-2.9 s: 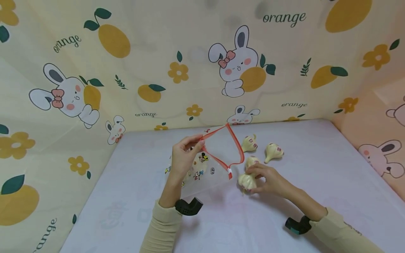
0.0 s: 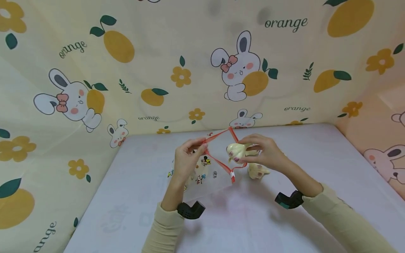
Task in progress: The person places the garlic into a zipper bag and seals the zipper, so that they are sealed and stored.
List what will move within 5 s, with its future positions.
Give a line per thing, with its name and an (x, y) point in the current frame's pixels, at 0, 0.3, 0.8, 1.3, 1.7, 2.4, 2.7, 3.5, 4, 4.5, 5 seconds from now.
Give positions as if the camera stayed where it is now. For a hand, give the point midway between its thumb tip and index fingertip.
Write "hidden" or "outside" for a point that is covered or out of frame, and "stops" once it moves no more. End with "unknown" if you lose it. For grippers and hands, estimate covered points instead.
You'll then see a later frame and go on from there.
right hand: (244, 152) (235, 152) (238, 153) (249, 154) (254, 156) (261, 162) (262, 163) (259, 167) (259, 168) (260, 166) (262, 162)

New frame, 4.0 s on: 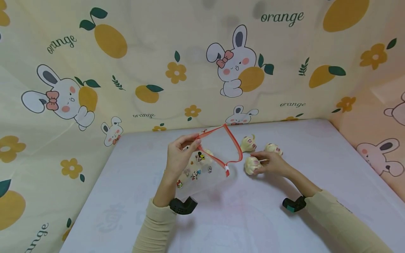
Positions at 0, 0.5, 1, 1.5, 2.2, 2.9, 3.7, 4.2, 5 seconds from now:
white garlic bulb: (252, 166) (252, 164) (254, 159) (255, 155) (256, 150) (251, 147) (245, 144) (238, 146) (228, 148)
right hand: (256, 164) (256, 162) (258, 158) (260, 154) (261, 150) (258, 145) (250, 142) (243, 144) (233, 146)

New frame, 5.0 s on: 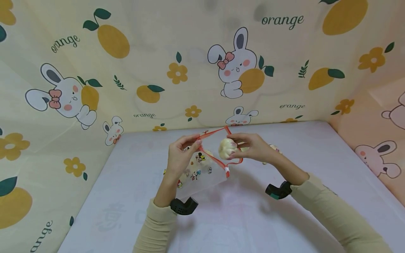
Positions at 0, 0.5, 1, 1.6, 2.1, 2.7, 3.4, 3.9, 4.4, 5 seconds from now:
white garlic bulb: (228, 148) (224, 149) (221, 151) (218, 159) stops
right hand: (233, 147) (229, 149) (225, 150) (231, 151) (240, 150) (254, 148) (266, 142) (271, 139) (275, 139) (278, 142)

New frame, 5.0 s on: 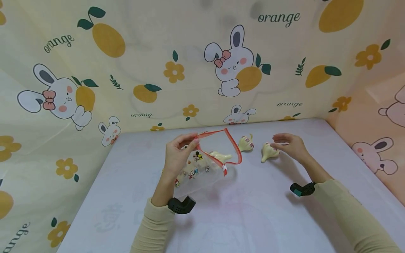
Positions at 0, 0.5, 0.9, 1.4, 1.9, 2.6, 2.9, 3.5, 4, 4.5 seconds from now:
white garlic bulb: (270, 150) (270, 150) (270, 150) (270, 150) (270, 149) (268, 146) (264, 144) (259, 144) (255, 144) (250, 146)
right hand: (276, 141) (276, 144) (275, 146) (274, 148) (274, 147) (271, 145) (268, 144) (263, 144) (259, 144) (255, 145)

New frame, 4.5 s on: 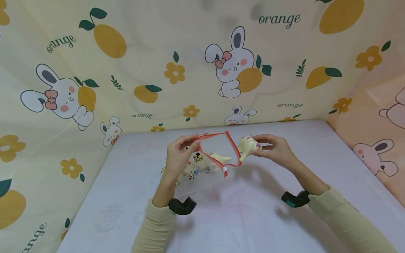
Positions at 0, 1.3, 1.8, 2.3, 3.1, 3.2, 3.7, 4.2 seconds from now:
white garlic bulb: (249, 146) (229, 151) (220, 154) (214, 156) hidden hidden hidden hidden
right hand: (255, 146) (234, 153) (226, 154) (220, 152) (228, 149) (231, 149) (241, 146) (248, 140)

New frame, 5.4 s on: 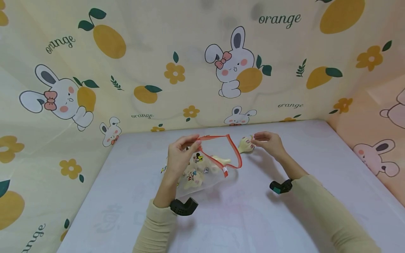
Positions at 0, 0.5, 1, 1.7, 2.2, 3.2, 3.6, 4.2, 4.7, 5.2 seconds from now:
white garlic bulb: (246, 145) (246, 145) (246, 144) (246, 144) (247, 144) (249, 142) (248, 140) (246, 137) stops

